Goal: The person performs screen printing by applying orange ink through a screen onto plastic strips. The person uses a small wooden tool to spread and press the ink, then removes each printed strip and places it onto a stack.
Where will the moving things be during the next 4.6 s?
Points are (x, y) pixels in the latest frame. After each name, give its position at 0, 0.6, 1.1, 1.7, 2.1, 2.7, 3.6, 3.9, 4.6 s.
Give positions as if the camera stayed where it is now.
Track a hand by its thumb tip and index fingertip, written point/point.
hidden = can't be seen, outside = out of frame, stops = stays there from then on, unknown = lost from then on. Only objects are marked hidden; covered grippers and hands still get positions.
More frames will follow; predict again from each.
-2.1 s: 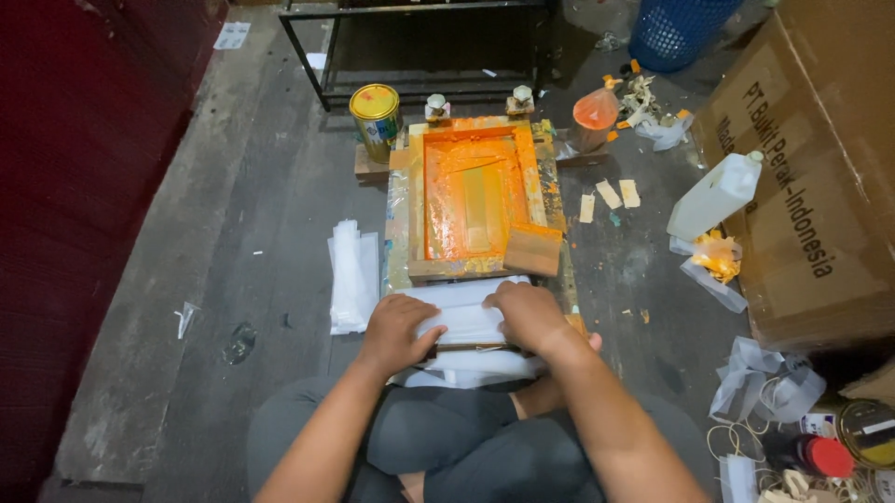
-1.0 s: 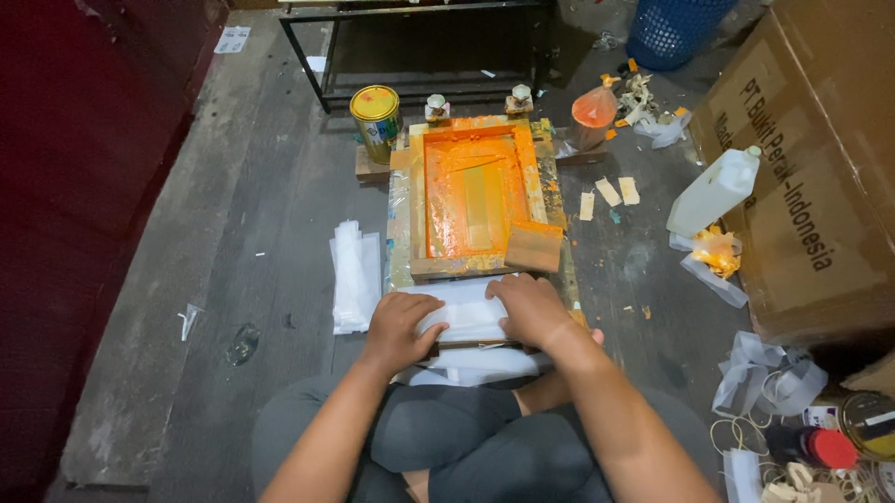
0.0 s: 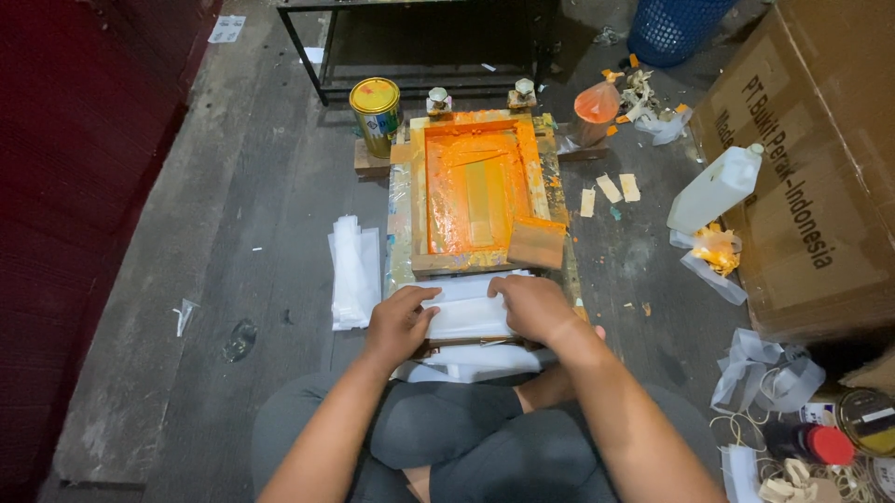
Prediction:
translucent plastic strip: hidden (459, 288) (458, 290) (459, 307) (459, 308) (460, 308) (452, 289) (454, 288) (454, 281)
left hand: (434, 307)/(438, 292) (434, 302)/(430, 285) (433, 300)/(434, 289) (434, 301)/(436, 294) (434, 302)/(437, 293) (431, 300)/(436, 297) (426, 295)/(421, 280) (438, 300)/(436, 290) (448, 313)/(447, 321)
right hand: (508, 305)/(495, 299) (500, 297)/(497, 296) (493, 303)/(493, 301) (493, 304)/(491, 302) (492, 304)/(490, 304) (492, 302)/(491, 301) (480, 302)/(475, 297) (475, 306)/(471, 299) (465, 307)/(463, 298)

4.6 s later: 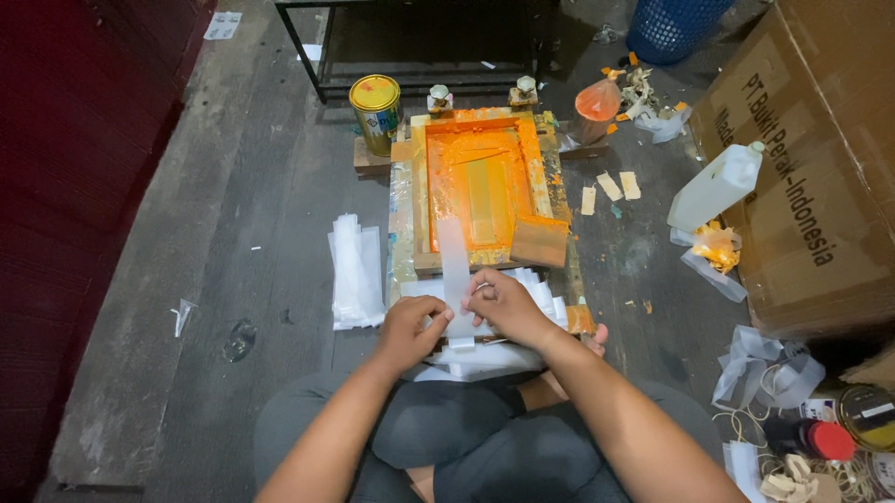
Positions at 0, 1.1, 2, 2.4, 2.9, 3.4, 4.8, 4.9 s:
translucent plastic strip: (456, 279) (471, 299) (468, 288) (482, 275) (493, 265) (487, 260) stops
left hand: (450, 311)/(450, 320) (450, 329)/(436, 341) (451, 310)/(444, 323) (452, 309)/(446, 324) (445, 303)/(448, 310) (437, 298)/(443, 292) (432, 303)/(437, 300) (432, 304)/(437, 301)
right hand: (468, 306)/(465, 296) (484, 275)/(487, 272) (483, 271)/(487, 266) (502, 259)/(506, 255) (520, 247)/(527, 246) (507, 284)/(514, 249) (516, 267)/(519, 248) (516, 265)/(518, 249)

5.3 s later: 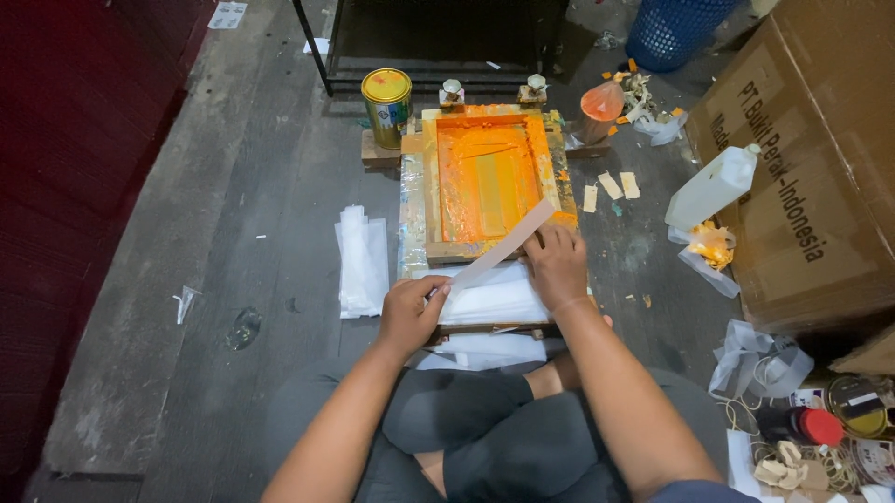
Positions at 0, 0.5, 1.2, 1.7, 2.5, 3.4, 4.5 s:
wooden screen printing frame with orange ink: (489, 184) (490, 182) (489, 165) (487, 135) (493, 126) stops
small wooden squeegee: (559, 222) (548, 223) (529, 200) (517, 147) (554, 102) stops
translucent plastic strip: (499, 251) (488, 245) (468, 249) (457, 245) (478, 199) (485, 205) (494, 211)
left hand: (446, 289)/(450, 285) (438, 286)/(444, 284) (441, 284)/(446, 283) (418, 290)/(435, 281) (477, 238)/(475, 228) (481, 259)/(483, 240) (492, 262)/(500, 251)
right hand: (525, 256)/(526, 240) (526, 256)/(525, 240) (537, 233)/(527, 207) (547, 181)/(533, 144) (545, 160)/(538, 126) stops

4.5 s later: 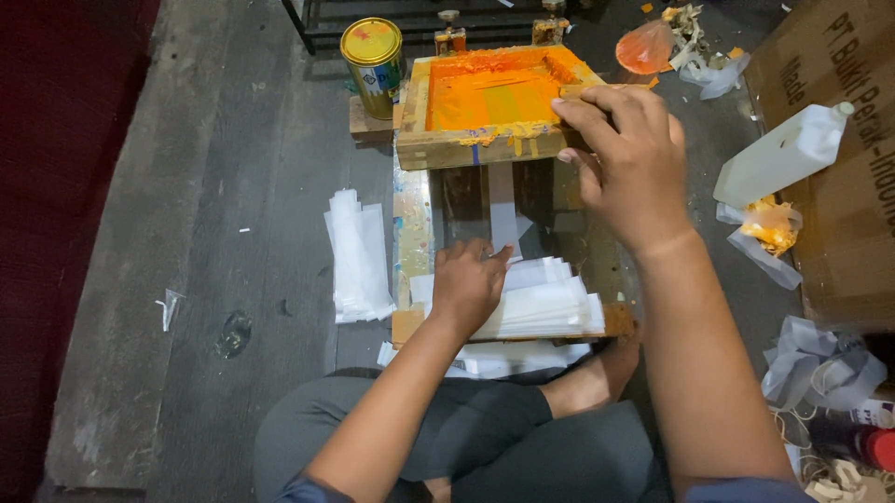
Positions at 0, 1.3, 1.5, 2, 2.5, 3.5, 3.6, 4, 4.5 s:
wooden screen printing frame with orange ink: (496, 102) (497, 108) (496, 121) (499, 155) stops
small wooden squeegee: (587, 95) (592, 105) (587, 129) (581, 177) (547, 200) (508, 208) (506, 211) (507, 229) (505, 207)
left hand: (503, 267)/(512, 252) (424, 219)/(391, 177) (401, 222)/(401, 182) (445, 241)/(423, 216) (442, 248)/(420, 224) (442, 269)/(424, 232) stops
right hand: (574, 149)/(560, 106) (566, 164)/(559, 122) (563, 187)/(558, 150) (548, 245)/(538, 215) (558, 222)/(537, 202) (530, 235)/(502, 204) (529, 233)/(504, 207) (518, 232)/(509, 228) (524, 220)/(512, 200)

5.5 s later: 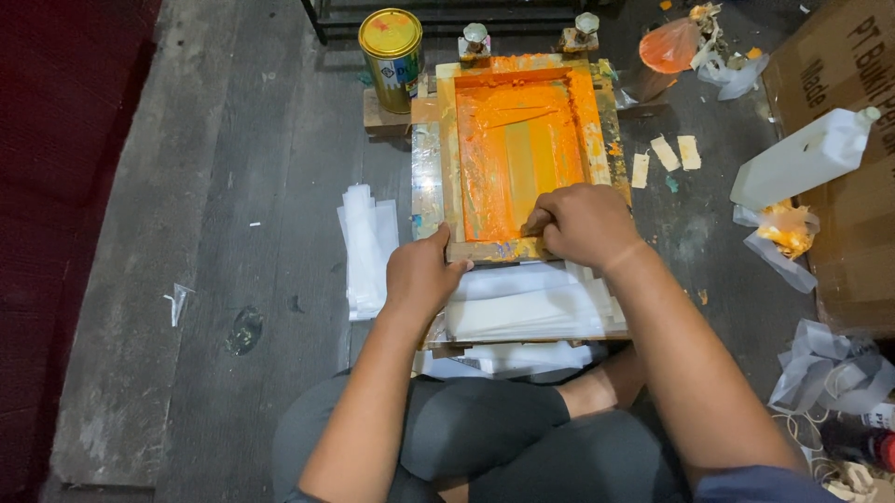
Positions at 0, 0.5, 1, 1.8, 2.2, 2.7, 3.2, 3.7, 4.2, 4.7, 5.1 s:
small wooden squeegee: (533, 228) (533, 213) (535, 228) (535, 202) (534, 227) (535, 189) (532, 228) (534, 196) (531, 219) (532, 209) (530, 210)
right hand: (549, 229)/(542, 225) (553, 226)/(539, 206) (551, 235)/(540, 227) (551, 219)/(539, 195) (554, 239)/(539, 226) (552, 210)/(539, 184) (548, 242)/(534, 227) (553, 219)/(540, 191) (551, 230)/(537, 214) (550, 223)/(536, 205) (546, 223)/(533, 207)

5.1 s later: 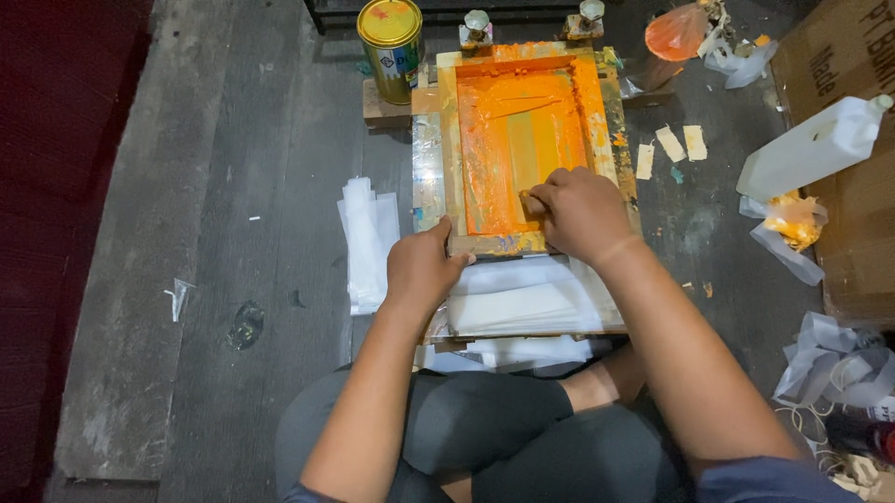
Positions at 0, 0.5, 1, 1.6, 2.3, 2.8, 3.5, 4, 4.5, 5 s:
wooden screen printing frame with orange ink: (524, 151) (524, 151) (525, 152) (525, 151) (524, 151) (526, 151) (538, 125) (542, 122) (554, 121) (567, 128)
small wooden squeegee: (533, 203) (532, 219) (529, 199) (530, 222) (581, 187) (605, 219) (642, 165) (650, 153) (655, 158) (653, 161)
left hand: (467, 260)/(447, 222) (467, 261)/(447, 223) (466, 261)/(446, 222) (466, 259)/(446, 222) (468, 261)/(444, 214) (474, 263)/(445, 218) (454, 225)/(424, 179) (477, 238)/(469, 220) (529, 253)/(532, 231) (518, 248)/(518, 235)
right hand: (548, 216)/(536, 199) (543, 226)/(537, 222) (543, 214)/(532, 195) (543, 230)/(532, 223) (593, 207)/(583, 184) (614, 239)/(607, 211) (623, 222)/(626, 169) (630, 192)/(637, 158) (636, 189)/(638, 161) (631, 198)/(637, 165)

